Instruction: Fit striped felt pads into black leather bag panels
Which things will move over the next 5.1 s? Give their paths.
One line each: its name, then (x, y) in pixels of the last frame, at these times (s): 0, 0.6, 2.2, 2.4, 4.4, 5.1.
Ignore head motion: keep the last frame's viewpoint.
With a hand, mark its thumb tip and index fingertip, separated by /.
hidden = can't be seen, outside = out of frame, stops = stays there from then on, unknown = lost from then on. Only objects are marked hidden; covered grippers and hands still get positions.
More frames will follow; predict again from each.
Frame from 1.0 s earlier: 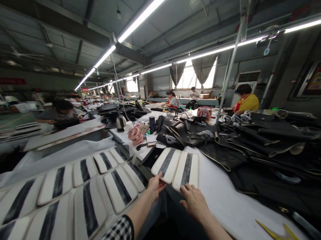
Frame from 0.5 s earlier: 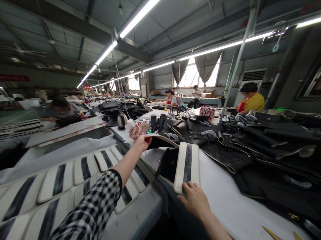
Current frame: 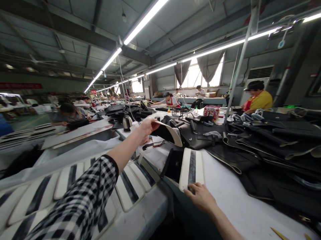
white felt pad with dark stripe: hidden (164, 164) (159, 175) (190, 199) hidden outside
right hand: (186, 188)/(188, 189) (186, 179)/(185, 177) (190, 161)/(181, 167) (208, 184)/(206, 180) unknown

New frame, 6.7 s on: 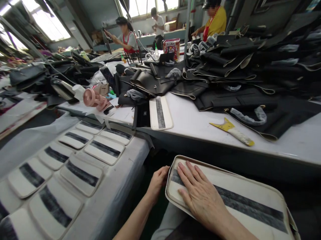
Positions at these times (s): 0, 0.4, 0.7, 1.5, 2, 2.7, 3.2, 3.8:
white felt pad with dark stripe: (227, 199) (232, 200) (234, 200) (236, 203) (238, 204) (236, 202) (235, 199) (234, 201)
left hand: (170, 167)/(176, 170) (170, 172)/(170, 179) (171, 173)/(171, 180) (171, 176)/(173, 181) (180, 179)/(179, 185) (182, 174)/(170, 173) (181, 173)/(171, 171) (177, 172)/(168, 176)
right hand: (181, 188)/(177, 168) (182, 189)/(178, 168) (182, 188)/(179, 167) (183, 189)/(184, 166) (183, 190)/(184, 167) (185, 189)/(184, 165) stops

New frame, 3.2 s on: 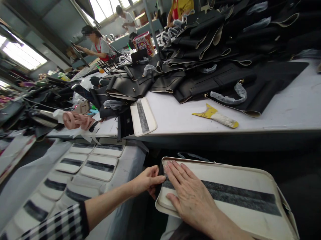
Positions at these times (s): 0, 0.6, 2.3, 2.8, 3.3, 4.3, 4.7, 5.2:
white felt pad with dark stripe: (222, 193) (218, 197) (209, 194) (209, 192) (210, 194) (201, 189) stops
black leather bag with cream trim: (211, 161) (209, 162) hidden hidden (205, 161) (197, 160) (198, 159) (202, 159)
left hand: (165, 178)/(157, 177) (161, 177)/(155, 183) outside/(273, 219) (277, 239)/(279, 218) outside/(293, 226) (275, 238)/(274, 216) (274, 237)/(274, 217) (273, 235)/(303, 217)

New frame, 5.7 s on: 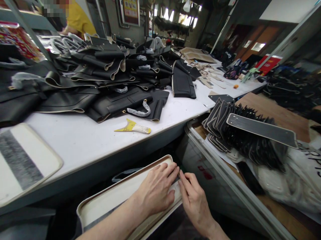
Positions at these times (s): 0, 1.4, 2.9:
left hand: (175, 191)/(181, 170) (171, 182)/(175, 173) (170, 183)/(175, 177)
right hand: (182, 183)/(177, 170) (173, 172)/(179, 169) (173, 176)/(179, 170)

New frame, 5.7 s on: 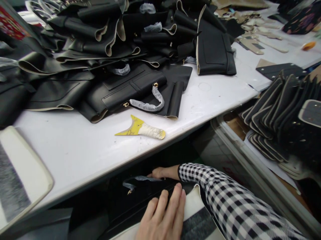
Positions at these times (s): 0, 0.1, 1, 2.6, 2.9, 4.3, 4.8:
white felt pad with dark stripe: (168, 230) (168, 235) outside outside outside outside outside
black leather bag with cream trim: (138, 203) (137, 203) (139, 213) outside outside outside outside
left hand: (174, 216)/(186, 196) (175, 218)/(186, 195) outside/(129, 237) unknown

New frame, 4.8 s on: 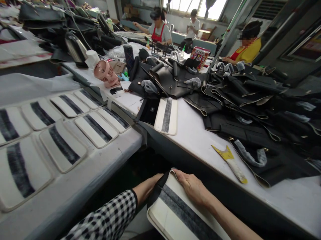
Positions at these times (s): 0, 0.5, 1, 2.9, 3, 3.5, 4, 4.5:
white felt pad with dark stripe: (186, 213) (202, 229) (207, 232) (208, 235) (208, 233) (207, 231) (205, 232) (204, 232)
black leather bag with cream trim: (159, 188) (164, 182) (204, 194) (218, 211) (218, 210) (216, 209) (212, 207) (213, 208)
left hand: (171, 173)/(172, 183) (185, 163)/(178, 168) (189, 186)/(185, 183) outside outside outside outside outside
right hand: (178, 173)/(172, 171) (183, 177)/(177, 171) (222, 215)/(209, 199) unknown

